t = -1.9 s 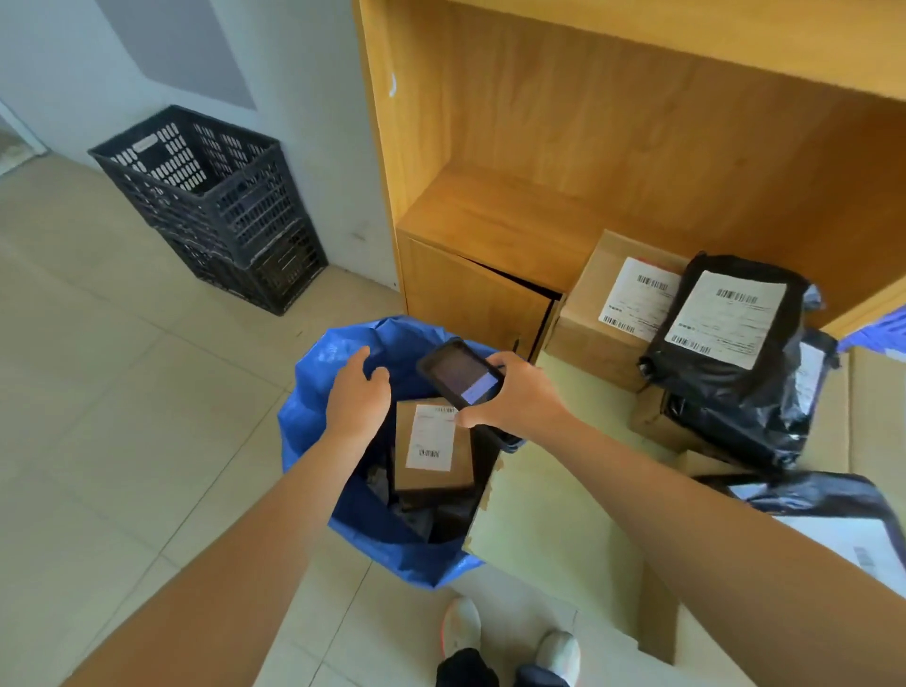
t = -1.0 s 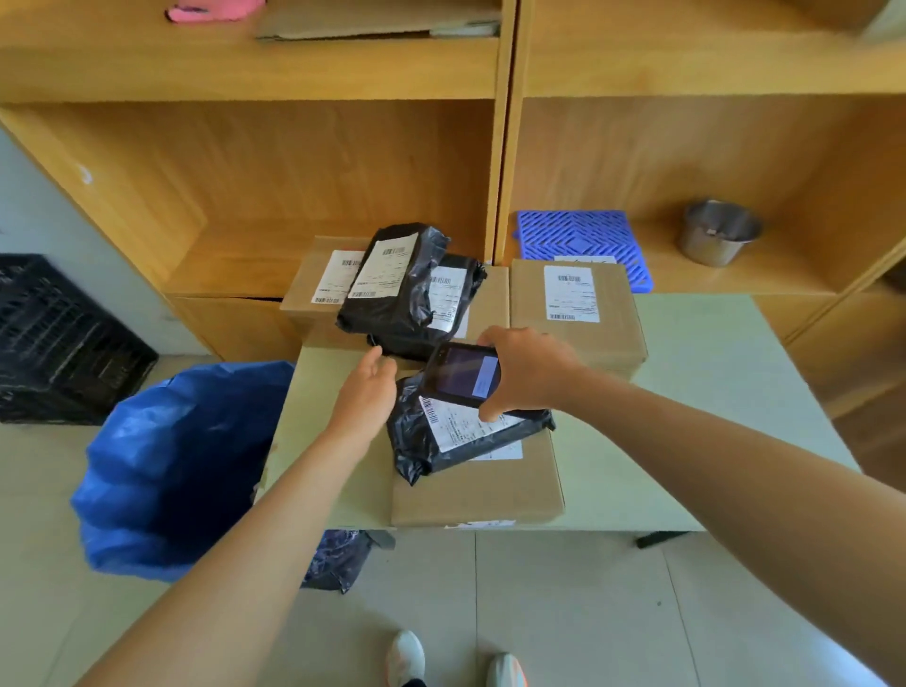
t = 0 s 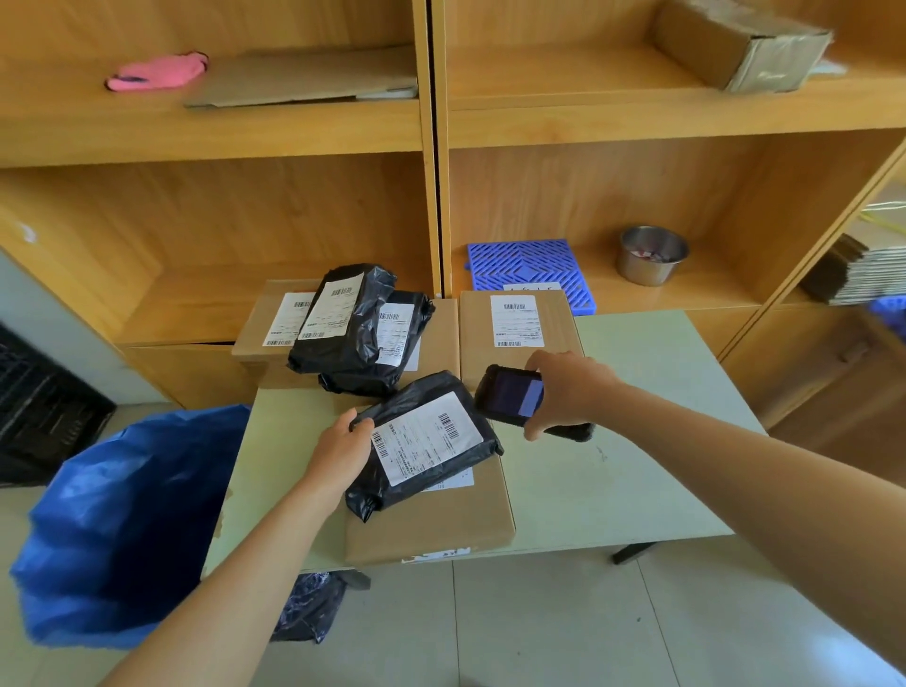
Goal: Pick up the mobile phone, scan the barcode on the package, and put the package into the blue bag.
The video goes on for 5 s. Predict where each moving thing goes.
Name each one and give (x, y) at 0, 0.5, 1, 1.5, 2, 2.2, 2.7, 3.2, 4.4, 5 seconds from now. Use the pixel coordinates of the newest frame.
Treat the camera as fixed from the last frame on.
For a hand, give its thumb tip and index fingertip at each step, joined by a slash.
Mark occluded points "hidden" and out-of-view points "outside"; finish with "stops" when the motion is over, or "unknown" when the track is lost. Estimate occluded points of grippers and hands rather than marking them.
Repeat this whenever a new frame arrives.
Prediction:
black handheld scanner phone: (524, 401) (461, 409) (366, 398) (149, 435) (142, 458) (154, 451) (304, 434) (486, 439) (493, 456) (389, 464)
flat black plastic parcel: (422, 442) (410, 444) (308, 437) (82, 481) (62, 550) (62, 550) hidden hidden hidden hidden
wide flat cardboard box: (432, 510) (432, 510) (432, 510) (432, 510) (432, 510) (432, 510) (432, 510) (432, 510) (428, 475) (352, 487)
left hand: (367, 418)/(354, 406) (363, 439)/(359, 439) (253, 430)/(257, 430) (14, 485)/(34, 491) outside (22, 478)/(21, 469) (202, 438)/(207, 427) (370, 420)/(358, 405) (362, 463)/(343, 459) (244, 493)/(251, 495)
right hand: (525, 434)/(534, 377) (442, 426)/(470, 397) (339, 420)/(378, 383) (113, 460)/(172, 409) (108, 486)/(167, 426) (124, 481)/(177, 422) (289, 466)/(323, 403) (487, 478)/(496, 406) (476, 473)/(505, 441) (361, 479)/(399, 443)

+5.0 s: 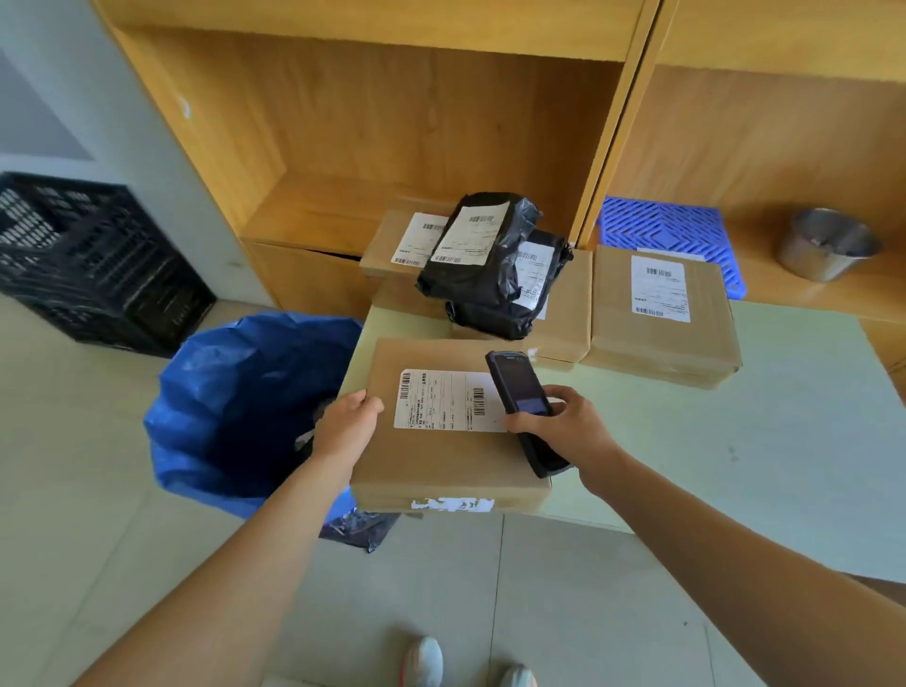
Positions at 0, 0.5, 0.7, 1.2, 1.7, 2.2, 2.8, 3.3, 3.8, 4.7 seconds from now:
black handheld scanner phone: (527, 408) (305, 355) (288, 354) (300, 324) (516, 254) (778, 240) (806, 271) (787, 274) (744, 291) (808, 282)
wide flat cardboard box: (450, 422) (274, 391) (262, 401) (275, 401) stops
cardboard box with white label: (662, 312) (662, 312) (662, 312) (662, 312) (662, 312) (662, 312) (662, 312) (662, 312) (655, 314) (691, 298)
left hand: (378, 402)/(383, 406) (151, 375)/(158, 388) (155, 365)/(153, 362) (192, 306)/(190, 294) (434, 214)/(424, 197) (671, 196)/(648, 186) (692, 234)/(694, 248) (660, 240)/(643, 252) (644, 274)/(614, 270) (672, 241)/(662, 255)
right hand: (501, 416)/(534, 390) (279, 369)/(320, 342) (259, 366)/(302, 338) (270, 338)/(323, 302) (496, 272)/(532, 240) (761, 255)/(789, 227) (806, 298)/(822, 256) (795, 297)/(809, 261) (726, 291)/(751, 292) (785, 281)/(813, 274)

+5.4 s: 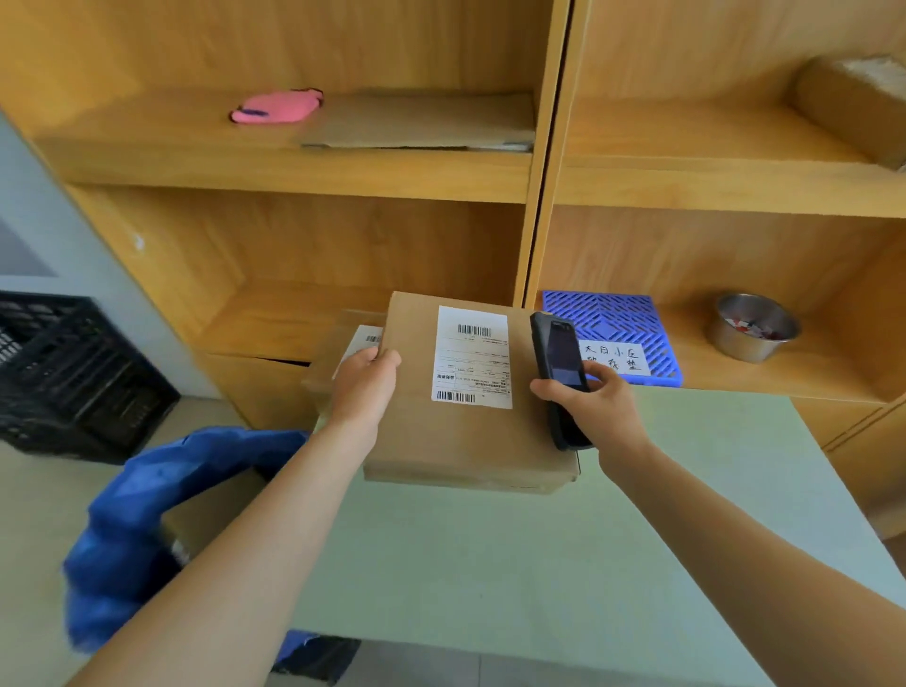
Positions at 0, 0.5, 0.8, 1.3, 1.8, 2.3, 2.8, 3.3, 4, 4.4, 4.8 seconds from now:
black handheld scanner phone: (562, 377) (309, 389) (219, 401) (202, 435) (232, 456) (253, 426) (342, 349) (505, 340) (481, 329) (485, 323) (469, 321)
cardboard box with white label: (470, 390) (260, 418) (182, 443) (184, 495) (225, 534) (252, 551) stops
left hand: (393, 359)/(405, 365) (116, 405)/(137, 413) (21, 450)/(33, 460) (56, 505)/(66, 507) (88, 494)/(62, 497) (151, 428)/(144, 419) (251, 341)/(255, 334) (392, 310)/(400, 332) (345, 316)/(349, 330) (358, 315)/(356, 327) (371, 309)/(375, 322)
right hand: (533, 380)/(574, 361) (268, 404)/(336, 363) (179, 415)/(246, 377) (173, 448)/(218, 419) (205, 475)/(248, 440) (227, 443)/(279, 407) (314, 374)/(366, 335) (485, 366)/(526, 322) (483, 358)/(503, 316) (489, 347)/(504, 309) (477, 346)/(493, 313)

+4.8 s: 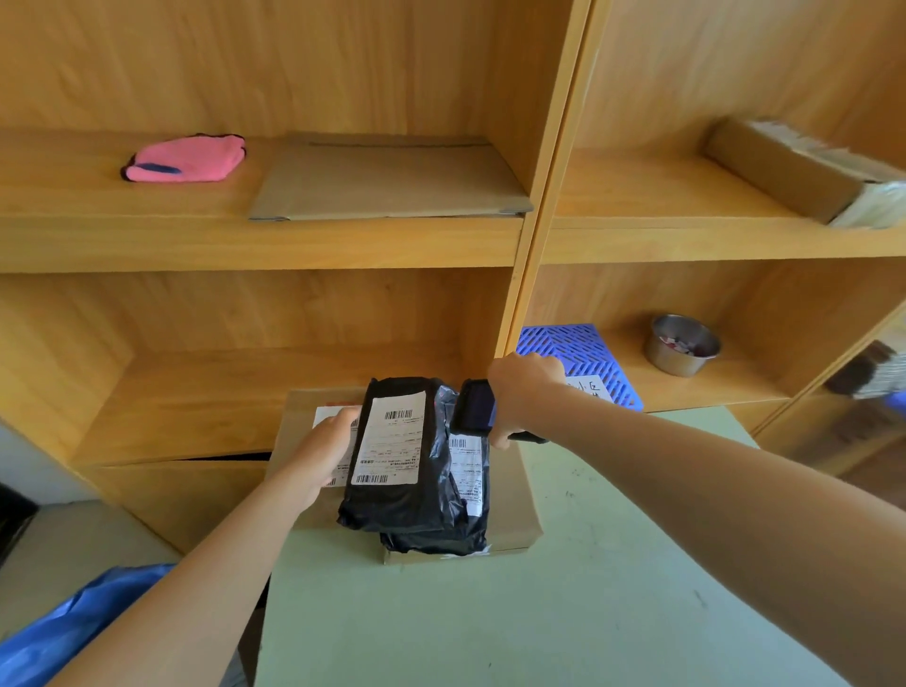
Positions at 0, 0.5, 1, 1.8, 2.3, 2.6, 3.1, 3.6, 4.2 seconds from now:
black handheld scanner phone: (481, 409) (475, 410) (469, 413) (327, 432) (151, 589) (133, 677) (175, 645) (349, 473) (526, 453)
bulky black plastic parcel: (398, 452) (404, 452) (420, 449) (300, 451) (151, 608) (150, 686) outside stops
left hand: (356, 407)/(354, 416) (399, 471)/(392, 454) (402, 450)/(394, 444) (258, 467)/(261, 457) (51, 676)/(66, 658) outside outside (250, 484)/(258, 471) (425, 442)/(419, 438)
right hand: (498, 439)/(504, 395) (493, 438)/(499, 394) (443, 436)/(479, 407) (295, 457)/(337, 421) (101, 636)/(168, 570) outside/(154, 644) outside/(195, 606) (334, 519)/(371, 453) (533, 486)/(546, 431)

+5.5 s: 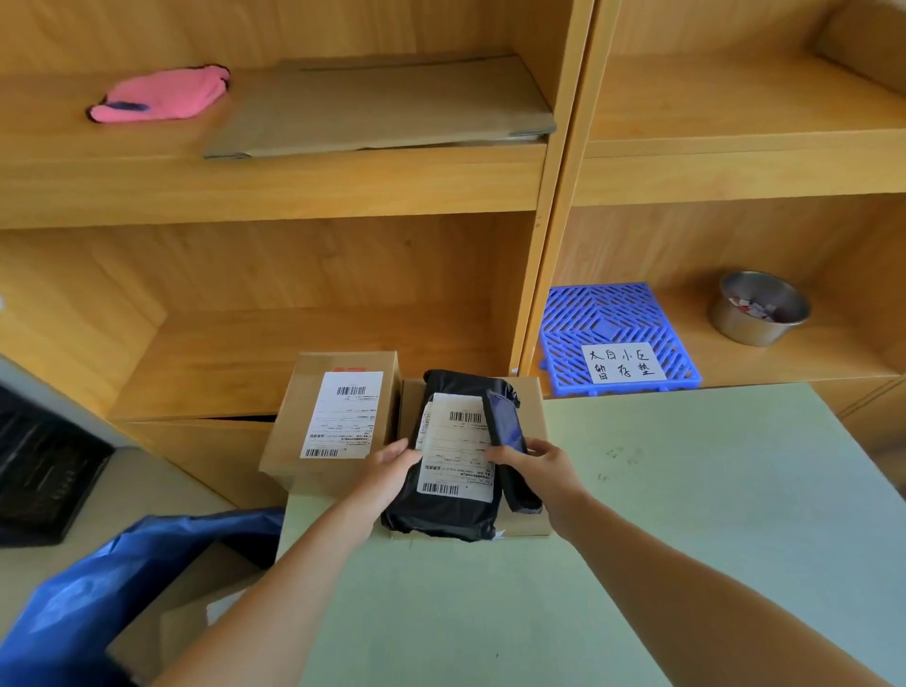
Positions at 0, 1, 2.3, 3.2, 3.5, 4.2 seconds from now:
black handheld scanner phone: (510, 446) (344, 440) (206, 557) (487, 447) (557, 458) (586, 471)
rectangular black plastic parcel: (453, 453) (326, 451) (259, 642) stops
left hand: (421, 450)/(410, 436) (243, 483)/(254, 478) (22, 621)/(62, 605) (348, 439)/(361, 430) (410, 430)/(406, 414) (414, 429)/(405, 421)
right hand: (486, 454)/(502, 451) (305, 458)/(348, 433) (178, 590)/(221, 536) (482, 487)/(502, 423) (565, 495)/(579, 438) (608, 504)/(604, 447)

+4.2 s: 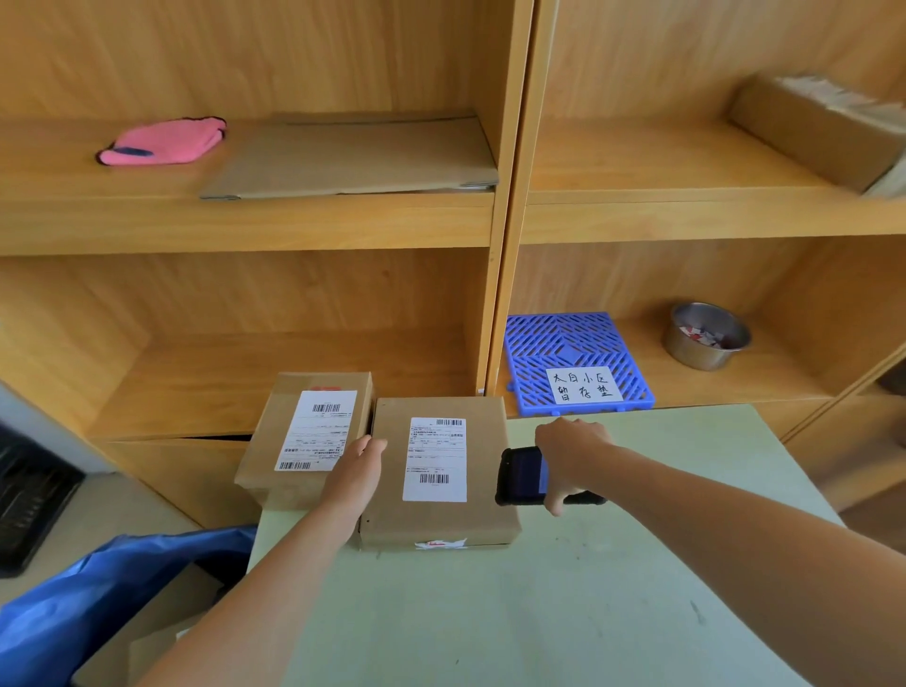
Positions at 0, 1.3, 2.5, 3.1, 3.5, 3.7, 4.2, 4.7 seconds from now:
black handheld scanner phone: (535, 477) (530, 467) (248, 461) (104, 596) (183, 509) (258, 436) (333, 402) (333, 392)
cardboard box with torn sticker: (439, 470) (452, 458) (128, 493) outside (223, 680) stops
left hand: (379, 439)/(374, 434) (381, 470)/(389, 472) outside outside outside (64, 464)/(72, 446) (217, 404)/(215, 393) (199, 402)/(196, 400)
right hand: (553, 506)/(551, 455) (507, 469)/(523, 466) (202, 474)/(264, 449) (54, 628)/(106, 600) (159, 548)/(202, 486) (252, 473)/(277, 415) (342, 428)/(352, 385) (339, 416)/(352, 376)

